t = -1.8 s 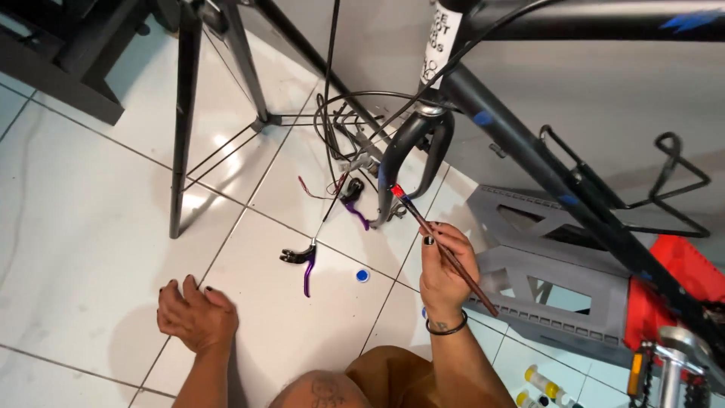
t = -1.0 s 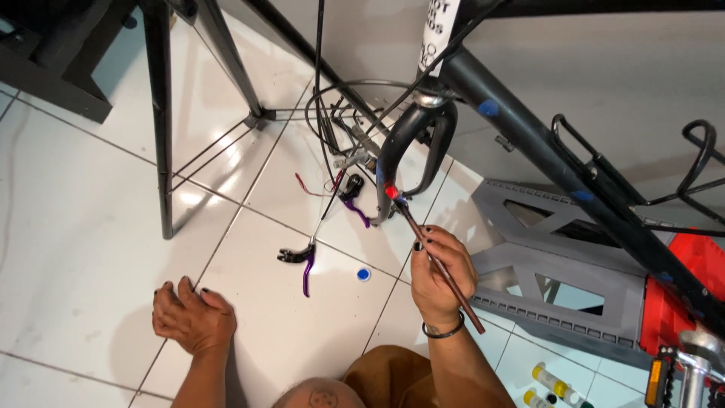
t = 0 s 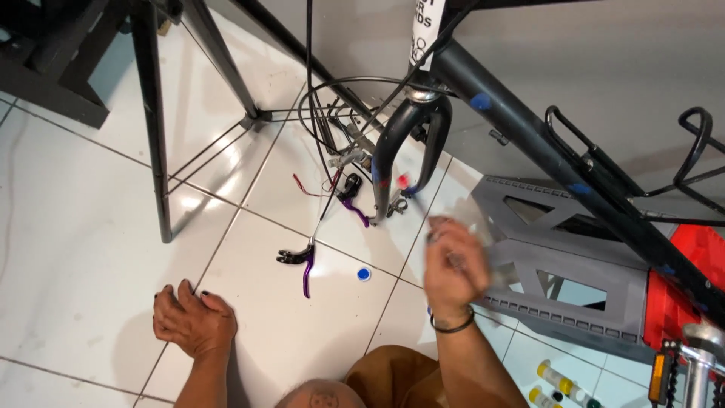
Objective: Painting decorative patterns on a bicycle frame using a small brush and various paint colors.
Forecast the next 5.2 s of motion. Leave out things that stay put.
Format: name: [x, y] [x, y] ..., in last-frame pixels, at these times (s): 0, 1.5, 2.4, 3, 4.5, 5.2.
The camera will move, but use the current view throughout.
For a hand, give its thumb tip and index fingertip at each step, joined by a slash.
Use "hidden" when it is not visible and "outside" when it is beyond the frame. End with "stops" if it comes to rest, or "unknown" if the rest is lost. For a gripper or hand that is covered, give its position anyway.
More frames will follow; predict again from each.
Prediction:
brown-handled paintbrush: [445, 240] [423, 231] [434, 250] [498, 176] [418, 281] [444, 249]
right hand: [435, 232]/[437, 238] [411, 198]/[406, 206] [416, 214]/[414, 215] [493, 166]/[496, 166] [403, 259]/[402, 265] [434, 238]/[436, 240]

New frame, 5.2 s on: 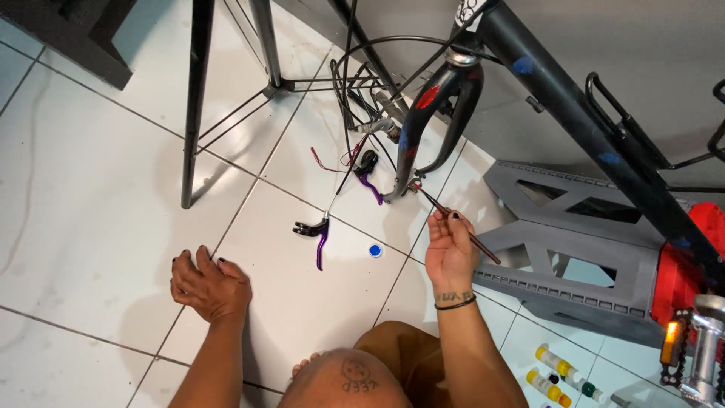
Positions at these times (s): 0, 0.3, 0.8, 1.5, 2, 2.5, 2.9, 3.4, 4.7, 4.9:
brown-handled paintbrush: [458, 226] [450, 228] [430, 243] [400, 240] [397, 254] [391, 251] [395, 251] [393, 255] [409, 266] [505, 274]
right hand: [449, 215]/[450, 217] [444, 218]/[443, 219] [422, 232]/[426, 231] [395, 239]/[398, 238] [386, 242]/[383, 240] [385, 246]/[383, 242] [387, 240]/[384, 237] [387, 237]/[383, 237] [399, 243]/[397, 242] [485, 245]/[492, 239]

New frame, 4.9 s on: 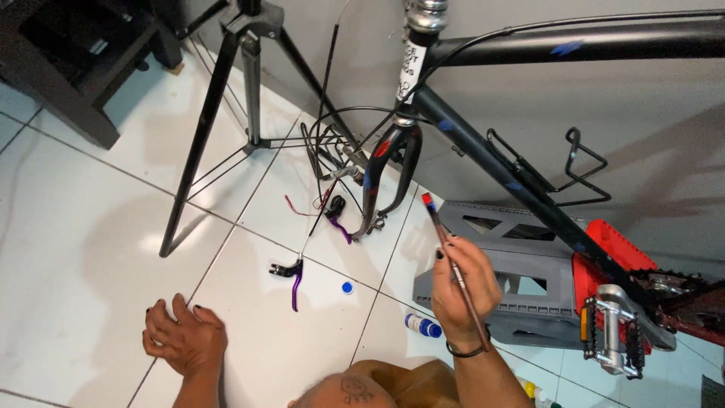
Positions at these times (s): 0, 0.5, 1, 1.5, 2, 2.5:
brown-handled paintbrush: [457, 272] [489, 227] [482, 218] [524, 153] [543, 158] [553, 201]
right hand: [440, 252]/[444, 246] [475, 207]/[482, 201] [470, 194]/[474, 190] [500, 135]/[497, 133] [517, 135]/[516, 138] [534, 169]/[532, 177]

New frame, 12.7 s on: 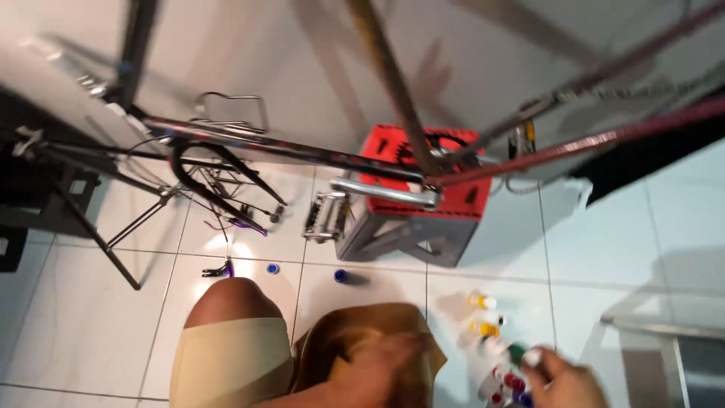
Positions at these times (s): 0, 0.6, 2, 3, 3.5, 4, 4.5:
brown-handled paintbrush: hidden [413, 377] outside [510, 390] [525, 384] [542, 377] outside
green paint bottle: [513, 352] [369, 382] outside [327, 400] [295, 374] [290, 369] [271, 348]
white paint bottle cap: [531, 357] [382, 375] outside [483, 368] hidden hidden hidden
right hand: [525, 371]/[534, 356] [384, 370]/[385, 364] outside [476, 374]/[476, 359] unknown

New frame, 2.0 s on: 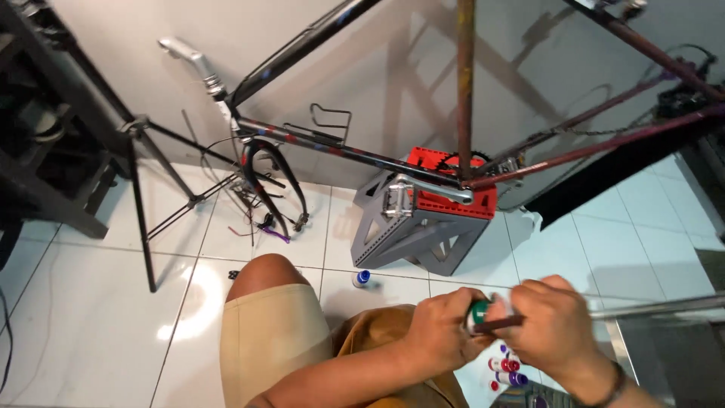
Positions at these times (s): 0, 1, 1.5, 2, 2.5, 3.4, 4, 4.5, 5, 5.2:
brown-handled paintbrush: [506, 322] [511, 329] [524, 318] [540, 307] [485, 294] [460, 223] [439, 203] [399, 158] [355, 66] [342, 61]
green paint bottle: [478, 316] [423, 308] [383, 301] [384, 294] [373, 275] [365, 258] [351, 243] [312, 206] [307, 197] [306, 196]
left hand: [489, 337]/[490, 309] [440, 337]/[431, 318] [404, 323]/[395, 304] [402, 302]/[394, 290] [394, 279]/[380, 268] [384, 265]/[373, 253] [372, 248]/[359, 238] [336, 210]/[323, 204] [328, 199]/[314, 195] [327, 198]/[313, 194]
right hand: [491, 304]/[520, 320] [484, 321]/[481, 312] unknown

